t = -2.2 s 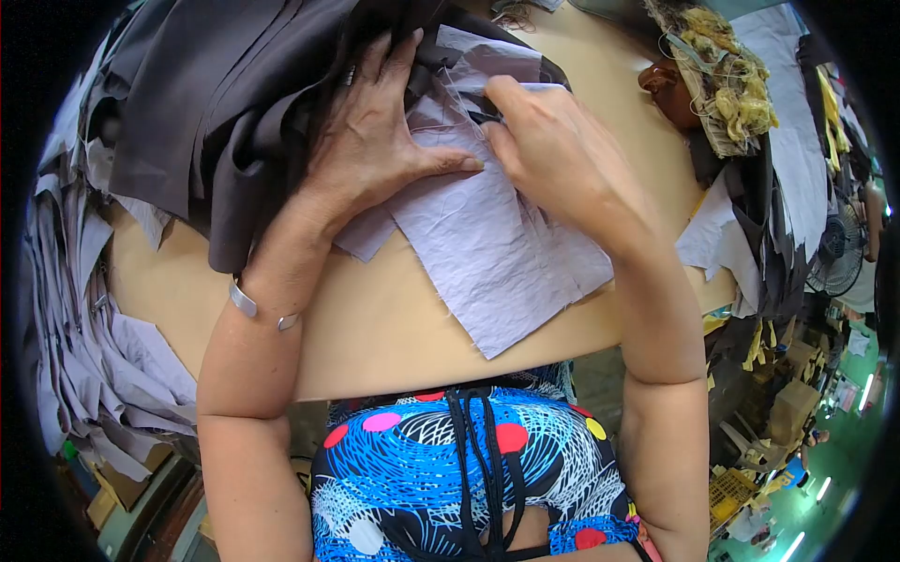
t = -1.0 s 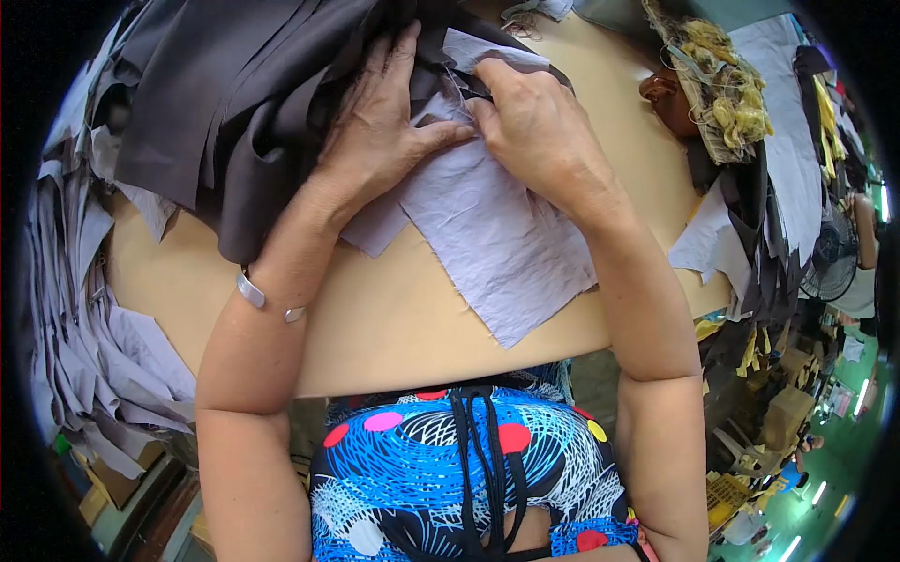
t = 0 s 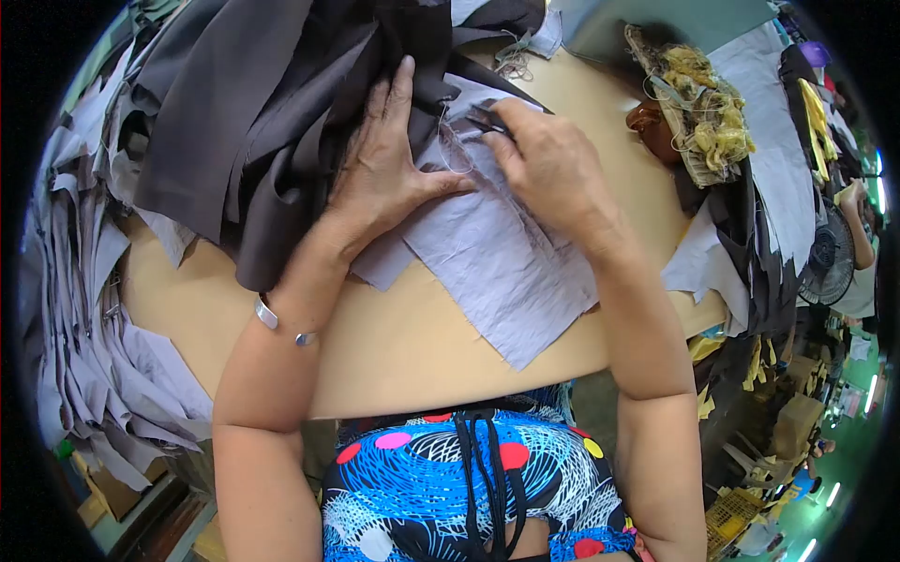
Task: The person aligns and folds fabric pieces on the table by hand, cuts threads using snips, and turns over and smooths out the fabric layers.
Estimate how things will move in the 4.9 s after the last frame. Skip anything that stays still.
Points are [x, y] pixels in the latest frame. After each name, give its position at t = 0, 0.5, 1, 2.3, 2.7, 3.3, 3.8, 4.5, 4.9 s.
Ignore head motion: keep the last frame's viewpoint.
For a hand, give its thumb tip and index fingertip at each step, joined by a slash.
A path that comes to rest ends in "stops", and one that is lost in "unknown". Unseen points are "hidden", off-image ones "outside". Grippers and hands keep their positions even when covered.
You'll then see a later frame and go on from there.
black thread snips: [491, 119] [453, 113] [480, 124] [594, 130] stops
lavender fabric piece: [501, 253] [497, 256] [496, 251] [498, 230] [508, 242] [518, 243] [521, 247] [517, 250] [525, 247]
dark gray fabric layers: [270, 119] [260, 120] [258, 117] [302, 100] stops
left hand: [467, 184]/[403, 56] [461, 182]/[405, 55] [468, 186]/[410, 57] [433, 244]/[461, 222] [456, 265]/[471, 247] [467, 256]/[490, 239] [472, 252]/[501, 230] stops
right hand: [494, 133]/[502, 123] [461, 127]/[475, 127] [483, 138]/[497, 132] [512, 152]/[511, 133] [526, 162]/[540, 155] [542, 169]/[544, 155] [532, 173]/[551, 167] [534, 172]/[555, 170] [550, 191]/[572, 178]

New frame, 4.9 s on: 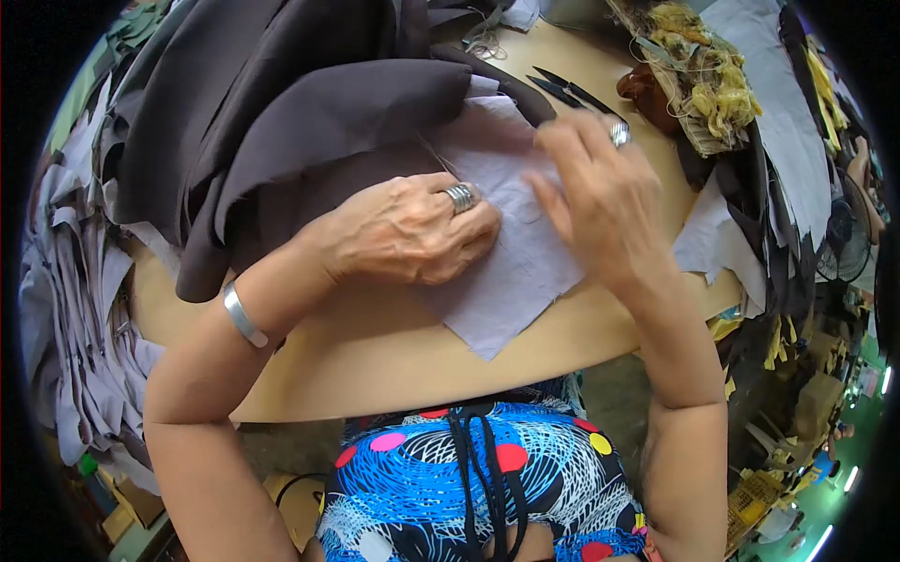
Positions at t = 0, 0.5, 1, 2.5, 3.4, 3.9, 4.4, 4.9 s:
left hand: [456, 242]/[485, 215] [464, 236]/[495, 215] [455, 256]/[496, 224] [492, 301]/[534, 266] [501, 284]/[527, 261] [506, 283]/[527, 260] [492, 286]/[539, 260] [488, 290]/[528, 257]
right hand: [531, 171]/[552, 154] [506, 324]/[492, 283] [556, 194]/[564, 166] [528, 164]/[543, 157] [544, 344]/[539, 313] [548, 349]/[543, 320] [561, 320]/[562, 296] [573, 191]/[571, 130]

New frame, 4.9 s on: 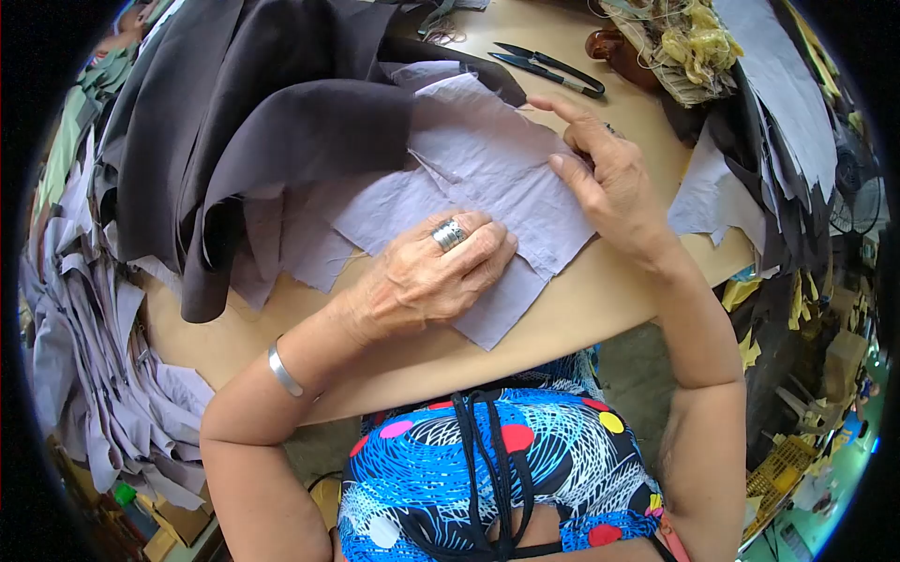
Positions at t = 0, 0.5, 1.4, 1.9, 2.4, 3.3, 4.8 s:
lavender fabric piece: [484, 204] [485, 203] [485, 200] [477, 209] [488, 210] [504, 208] [479, 209]
left hand: [475, 276]/[510, 238] [486, 288]/[533, 258] [466, 272]/[515, 237] [419, 223]/[444, 198] [432, 208]/[449, 193] [466, 240]/[492, 214] [461, 282]/[498, 250]
right hand: [551, 163]/[536, 100] [553, 162]/[531, 108] [549, 158]/[524, 107] [529, 205]/[513, 162] [504, 313]/[490, 278] [502, 316]/[494, 283] [525, 176]/[539, 161]

